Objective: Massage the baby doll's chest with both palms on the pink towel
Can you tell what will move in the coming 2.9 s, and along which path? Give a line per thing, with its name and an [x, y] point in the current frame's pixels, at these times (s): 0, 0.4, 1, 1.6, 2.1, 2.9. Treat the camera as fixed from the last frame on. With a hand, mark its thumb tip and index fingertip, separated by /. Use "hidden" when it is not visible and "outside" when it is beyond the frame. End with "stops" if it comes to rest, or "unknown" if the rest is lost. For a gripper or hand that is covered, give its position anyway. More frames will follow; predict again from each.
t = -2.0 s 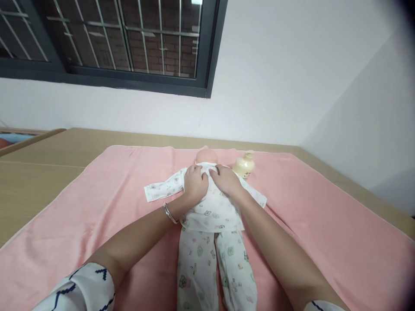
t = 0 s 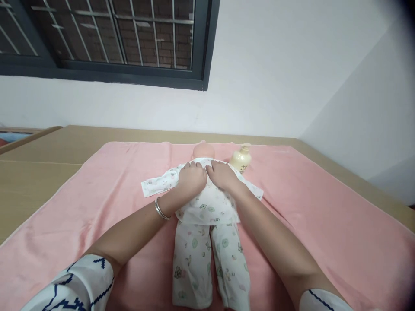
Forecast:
left hand: [202, 169]/[198, 168] [203, 171]/[199, 168] [204, 171]/[200, 170] [203, 167]/[199, 168] [202, 167]/[197, 169] [194, 158]/[190, 144]
right hand: [208, 166]/[210, 169] [209, 164]/[210, 167] [210, 166]/[211, 169] [209, 166]/[211, 168] [208, 167]/[211, 168] [199, 170]/[199, 160]

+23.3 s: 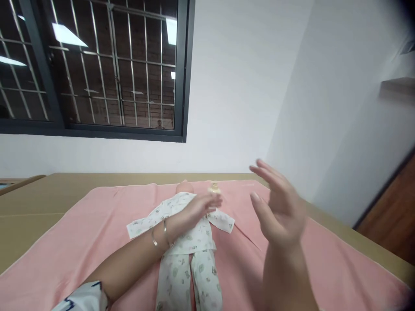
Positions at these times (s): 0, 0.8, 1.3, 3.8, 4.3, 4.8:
left hand: [217, 191]/[224, 193] [197, 184]/[203, 187] [175, 179]/[182, 178] [183, 199]/[179, 201] [166, 181]/[183, 180] [177, 187]/[176, 179]
right hand: [250, 193]/[256, 170] [209, 192]/[206, 183] [204, 185]/[204, 177] unknown

